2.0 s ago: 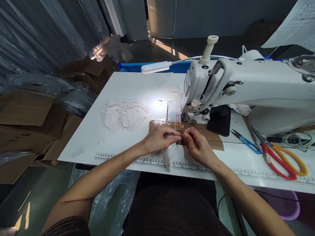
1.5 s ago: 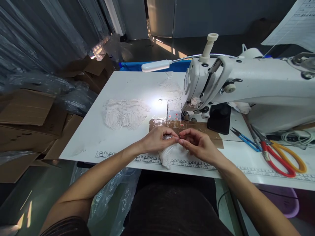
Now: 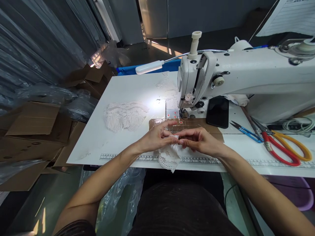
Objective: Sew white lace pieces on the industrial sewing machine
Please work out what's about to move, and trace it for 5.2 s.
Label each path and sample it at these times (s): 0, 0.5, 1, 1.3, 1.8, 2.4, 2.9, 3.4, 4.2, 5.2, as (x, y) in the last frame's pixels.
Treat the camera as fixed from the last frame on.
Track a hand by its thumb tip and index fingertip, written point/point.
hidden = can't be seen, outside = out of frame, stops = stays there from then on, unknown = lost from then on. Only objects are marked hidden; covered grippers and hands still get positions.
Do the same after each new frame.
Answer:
white lace piece: (170, 155) (171, 154) (172, 154) (171, 150) (166, 127) (171, 130) (171, 137) (169, 132) (169, 129) (170, 128)
left hand: (181, 142)/(178, 124) (177, 140)/(177, 116) (181, 142)/(181, 118) (176, 133)/(177, 114) (181, 147)/(186, 137) (172, 122)/(175, 114) (169, 125)/(165, 127) (157, 120)/(158, 112) (169, 142)/(169, 145) (170, 133)/(169, 134)
right hand: (178, 143)/(173, 141) (180, 134)/(175, 131) (177, 135)/(177, 137) (186, 133)/(185, 137) (199, 140)/(201, 147) (179, 152)/(173, 145) (182, 140)/(177, 139) (186, 133)/(179, 129) (187, 129)/(178, 126) (182, 139)/(179, 134)

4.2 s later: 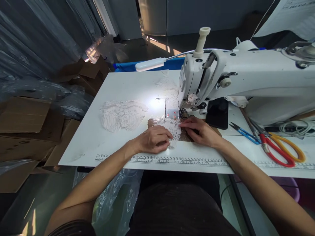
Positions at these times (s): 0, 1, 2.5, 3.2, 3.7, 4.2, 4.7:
left hand: (169, 143)/(169, 146) (170, 134)/(170, 135) (170, 143)/(171, 140) (171, 124)/(170, 120) (173, 124)/(173, 120) (176, 127)/(173, 110) (175, 122)/(173, 110)
right hand: (188, 130)/(179, 127) (183, 140)/(180, 135) (185, 133)/(177, 129) (186, 127)/(179, 124) (173, 125)/(171, 121) (175, 123)/(174, 115) (175, 124)/(176, 111)

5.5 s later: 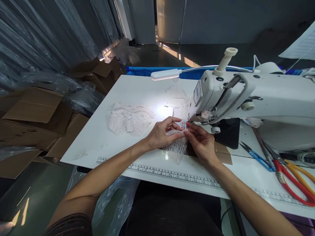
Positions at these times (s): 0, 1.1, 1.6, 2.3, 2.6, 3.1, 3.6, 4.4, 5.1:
blue thread snips: (257, 157) (257, 157) (257, 157) (257, 157) (257, 157) (257, 157) (257, 157) (261, 157) (184, 137)
left hand: (185, 137)/(182, 123) (183, 132)/(182, 135) (183, 143)/(186, 133) (177, 138)/(187, 132) (180, 140)/(187, 133) (180, 141)/(186, 133) (184, 137)/(180, 135) (180, 140)/(179, 127) (181, 138)/(174, 125)
right hand: (186, 133)/(185, 125) (190, 148)/(181, 142) (196, 143)/(188, 141) (193, 147)/(184, 142) (190, 149)/(181, 144) (193, 150)/(183, 146) (210, 151)/(199, 144) (261, 162)/(261, 168) (186, 140)/(185, 144)

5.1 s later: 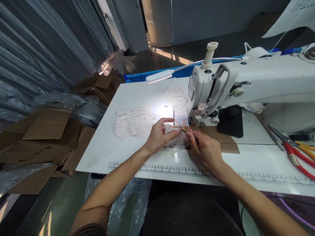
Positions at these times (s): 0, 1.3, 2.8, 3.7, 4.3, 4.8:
white lace piece: (176, 138) (180, 138) (180, 140) (182, 136) (182, 141) (181, 146)
blue thread snips: (186, 132) (204, 138) (278, 137) stops
left hand: (183, 133)/(175, 122) (183, 132)/(175, 124) (178, 132)/(177, 130) (184, 157)/(184, 150) (186, 128)/(183, 129) (188, 134)/(184, 126)
right hand: (188, 135)/(189, 139) (195, 132)/(194, 139) (199, 133)/(191, 127) (196, 137)/(187, 129) (196, 132)/(191, 127) (188, 130)/(187, 125)

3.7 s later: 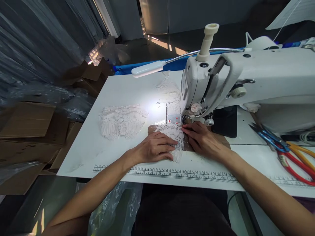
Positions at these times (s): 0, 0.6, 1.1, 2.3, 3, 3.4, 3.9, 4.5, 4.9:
white lace piece: (174, 138) (173, 142) (172, 148) (173, 147) (173, 146) (174, 145) (175, 145) (178, 144) (178, 142)
left hand: (175, 160)/(175, 152) (179, 128)/(175, 129) (180, 135)/(177, 126) (181, 134)/(178, 120) (184, 135)/(180, 119) (180, 127)/(178, 118) (180, 126)/(178, 129) (179, 139)/(181, 129) (173, 139)/(181, 130)
right hand: (189, 138)/(179, 130) (188, 134)/(184, 127) (180, 131)/(180, 125) (182, 130)/(181, 122) (182, 130)/(182, 123) (188, 133)/(183, 127) (190, 149)/(181, 144) (192, 144)/(183, 142) (191, 145)/(183, 144)

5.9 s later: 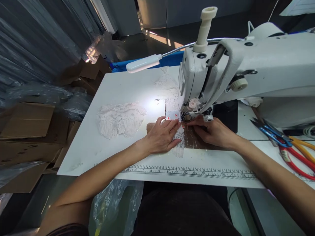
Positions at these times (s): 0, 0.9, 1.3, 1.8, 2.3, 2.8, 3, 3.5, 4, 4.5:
white lace piece: (178, 138) (176, 136) (179, 136) (170, 143) (169, 141) (164, 142) (165, 142) (165, 142) (170, 139) (169, 141)
blue thread snips: (272, 133) (272, 133) (272, 133) (265, 131) (262, 133) (173, 131) (173, 132) (171, 133) (212, 137) (270, 142)
left hand: (181, 141)/(181, 126) (178, 131)/(181, 121) (184, 141)/(177, 126) (177, 131)/(174, 129) (171, 134)/(170, 124) (172, 134)/(168, 123) (172, 133)/(167, 123) (172, 133)/(166, 123) (172, 133)/(166, 122) (176, 142)/(174, 126)
right hand: (196, 128)/(184, 127) (190, 137)/(179, 132) (216, 129)/(205, 123) (255, 135)/(264, 129) (246, 136)/(242, 133) (177, 136)/(180, 140) (176, 137)/(180, 140) (175, 135)/(179, 140) (189, 132)/(188, 142) (177, 146)/(177, 140)

